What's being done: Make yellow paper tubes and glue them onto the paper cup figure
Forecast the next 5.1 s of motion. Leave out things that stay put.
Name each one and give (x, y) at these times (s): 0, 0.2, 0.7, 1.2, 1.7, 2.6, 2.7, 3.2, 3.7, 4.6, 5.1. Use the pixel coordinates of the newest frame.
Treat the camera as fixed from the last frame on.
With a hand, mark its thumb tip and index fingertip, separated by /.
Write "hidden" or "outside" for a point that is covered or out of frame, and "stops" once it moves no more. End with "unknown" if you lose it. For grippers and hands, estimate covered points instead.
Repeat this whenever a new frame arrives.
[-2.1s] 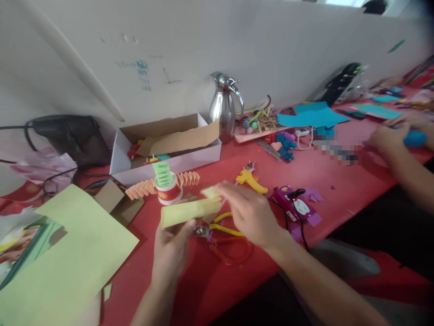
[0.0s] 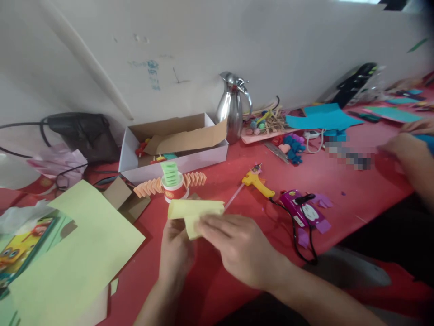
yellow paper tube: (196, 209) (195, 208) (192, 208) (190, 208) (192, 207) (209, 214) (212, 215) (212, 212) (208, 208) (210, 234) (222, 218)
small yellow paper scrap: (194, 225) (203, 198) (198, 200) (211, 185) (222, 172) (225, 169) stops
left hand: (205, 217)/(198, 204) (203, 215)/(197, 202) (201, 214)/(193, 203) (193, 211)/(186, 206) (188, 209)/(184, 206) (200, 217)/(195, 206) (204, 221)/(199, 209) (208, 224)/(200, 209) (207, 220)/(197, 202) (223, 243)/(218, 220) (233, 245)/(224, 206)
right hand: (220, 228)/(196, 221) (228, 216)/(201, 209) (224, 212)/(201, 205) (231, 213)/(207, 206) (238, 184)/(223, 172) (230, 205)/(220, 199) (231, 205)/(222, 201) (241, 198)/(239, 193) (241, 245)/(229, 229) (220, 237)/(217, 220) (216, 233)/(219, 219)

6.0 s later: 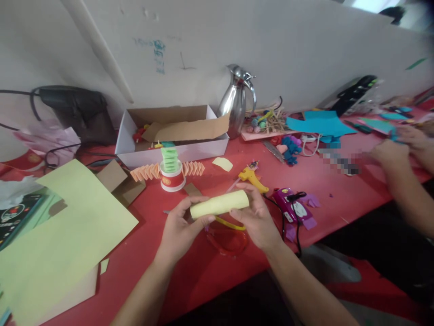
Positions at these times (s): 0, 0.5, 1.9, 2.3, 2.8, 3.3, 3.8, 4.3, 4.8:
yellow paper tube: (220, 204) (218, 201) (198, 190) (191, 202) (192, 204) (191, 206) (194, 209) (194, 213) (194, 214)
scissors with red and yellow handles: (216, 227) (216, 227) (267, 222) (261, 232) (263, 237) (265, 238) (267, 235) (265, 237) (263, 237)
left hand: (214, 217)/(208, 200) (210, 211)/(207, 197) (190, 202)/(186, 194) (183, 215)/(177, 199) (185, 215)/(178, 200) (182, 216)/(177, 200) (184, 220)/(183, 202) (183, 220)/(184, 204) (179, 212)/(190, 206)
right hand: (231, 210)/(238, 187) (234, 203)/(236, 187) (267, 232)/(257, 214) (254, 247)/(254, 217) (256, 255)/(249, 223) (256, 257)/(246, 223) (258, 251)/(250, 216) (259, 249)/(249, 218) (254, 254)/(245, 220)

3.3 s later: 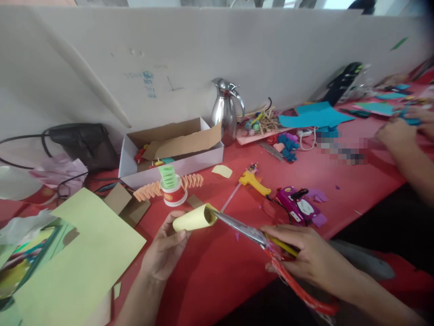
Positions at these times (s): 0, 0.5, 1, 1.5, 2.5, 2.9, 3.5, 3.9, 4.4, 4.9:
scissors with red and yellow handles: (269, 244) (270, 241) (269, 243) (267, 243) (264, 239) (260, 239) (259, 238) (260, 239) (260, 240) (260, 243)
wide yellow paper strip offcut: hidden hidden hidden hidden hidden (220, 206) (226, 205) (227, 207) (230, 210) (232, 211)
left hand: (186, 231)/(181, 215) (188, 235)/(186, 217) (186, 236)/(187, 219) (182, 228)/(193, 220) (184, 221)/(195, 225) (181, 218)/(193, 219) (184, 225)/(191, 220) (183, 221)/(195, 224) (186, 223)/(196, 222) (185, 220)/(197, 221)
right hand: (265, 265)/(251, 230) (266, 259)/(253, 223) (267, 256)/(252, 225) (262, 262)/(248, 227) (259, 260)/(251, 230) (256, 251)/(245, 231) (256, 257)/(248, 231) (256, 252)/(248, 233) (254, 255)/(247, 231) (255, 254)/(249, 245)

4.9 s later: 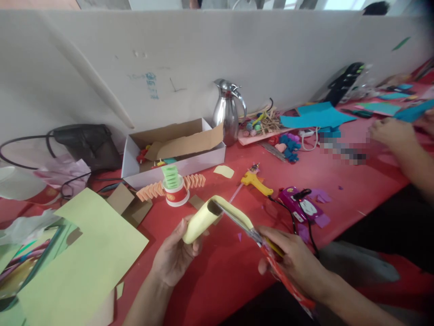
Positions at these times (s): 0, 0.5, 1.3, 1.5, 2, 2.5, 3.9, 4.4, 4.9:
scissors with red and yellow handles: (263, 243) (263, 242) (264, 242) (265, 240) (265, 239) (262, 240) (268, 235) (266, 240) (264, 244)
wide yellow paper strip offcut: (235, 211) (235, 211) (235, 201) (219, 203) (233, 212) (236, 214) (205, 217) (212, 210) (162, 238)
left hand: (187, 219)/(200, 221) (190, 230)/(192, 214) (189, 228)/(197, 220) (186, 223)/(193, 221) (189, 223)/(198, 223) (190, 223)/(198, 229) (209, 239)/(204, 213) (208, 235)/(204, 214) (201, 229)/(194, 215)
right hand: (258, 254)/(252, 245) (260, 256)/(254, 252) (263, 252)/(258, 248) (261, 259)/(256, 243) (257, 258)/(254, 236) (257, 249)/(251, 238) (264, 251)/(256, 227) unknown

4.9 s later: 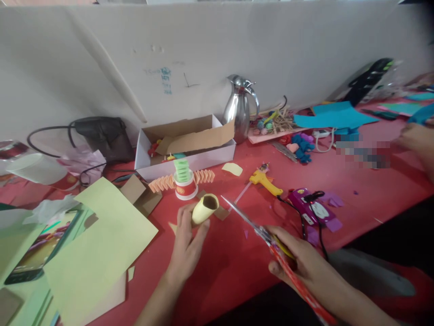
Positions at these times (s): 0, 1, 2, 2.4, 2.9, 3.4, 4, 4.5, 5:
yellow paper tube: (205, 209) (200, 217) (204, 219) (206, 217) (209, 218) (208, 215) (210, 217) stops
scissors with red and yellow handles: (271, 242) (261, 255) (264, 249) (263, 249) (265, 247) (271, 243) (269, 243) (269, 244) (273, 243)
left hand: (209, 222)/(203, 208) (197, 223)/(190, 213) (211, 223)/(199, 214) (213, 223)/(202, 215) (218, 228)/(209, 217) (212, 227)/(204, 213) (211, 227)/(207, 212) (210, 226)/(208, 212) (206, 224)/(207, 212)
right hand: (265, 260)/(258, 235) (256, 277)/(249, 247) (257, 268)/(252, 237) (260, 262)/(249, 240) (261, 258)/(251, 243) (265, 260)/(258, 233) (266, 255)/(256, 242) (264, 257)/(255, 244) (271, 256)/(261, 243)

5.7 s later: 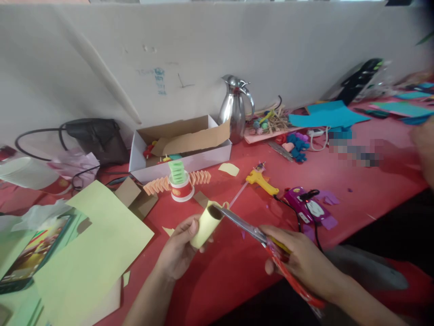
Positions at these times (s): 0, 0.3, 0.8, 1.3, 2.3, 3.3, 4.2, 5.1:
yellow paper tube: (206, 225) (206, 226) (206, 227) (207, 230) (203, 212) (205, 218) (231, 176) (176, 195)
scissors with red and yellow handles: (269, 243) (270, 243) (269, 242) (268, 241) (237, 207) (233, 212) stops
paper cup figure with folded arms: (180, 185) (180, 185) (180, 185) (180, 185) (180, 185) (180, 185) (167, 183) (150, 183)
left hand: (199, 222)/(208, 221) (196, 217)/(206, 217) (197, 215)/(210, 223) (195, 213)/(209, 224) (203, 224)/(194, 210) (202, 230)/(193, 215) (178, 189)/(174, 184) (158, 192)/(164, 186)
right hand: (265, 257)/(256, 242) (265, 260)/(258, 244) (271, 255)/(258, 246) (262, 260)/(253, 231) (239, 214)/(239, 206) (211, 226)/(205, 211) (236, 179)/(234, 177) (183, 202)/(183, 192)

